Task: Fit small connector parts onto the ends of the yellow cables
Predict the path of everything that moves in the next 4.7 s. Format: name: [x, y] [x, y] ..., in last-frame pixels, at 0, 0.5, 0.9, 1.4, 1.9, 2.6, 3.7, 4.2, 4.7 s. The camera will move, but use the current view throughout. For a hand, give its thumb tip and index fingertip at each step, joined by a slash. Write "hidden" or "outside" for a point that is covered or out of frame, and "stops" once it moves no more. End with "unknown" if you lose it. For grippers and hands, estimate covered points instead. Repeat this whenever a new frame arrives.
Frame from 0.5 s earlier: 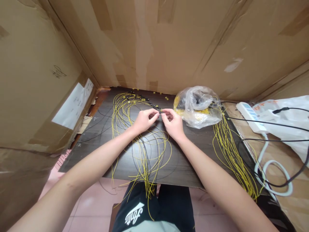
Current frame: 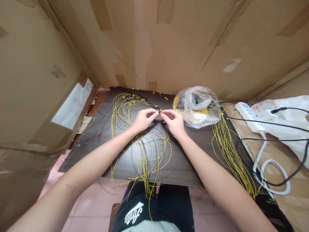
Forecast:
right hand: [159, 114]/[161, 113] [159, 114]/[160, 114] [159, 116]/[159, 115] [159, 116]/[159, 116] [159, 116]/[159, 116] [160, 116]/[160, 119] [162, 114]/[161, 120] [161, 115]/[161, 117] [161, 114]/[162, 121]

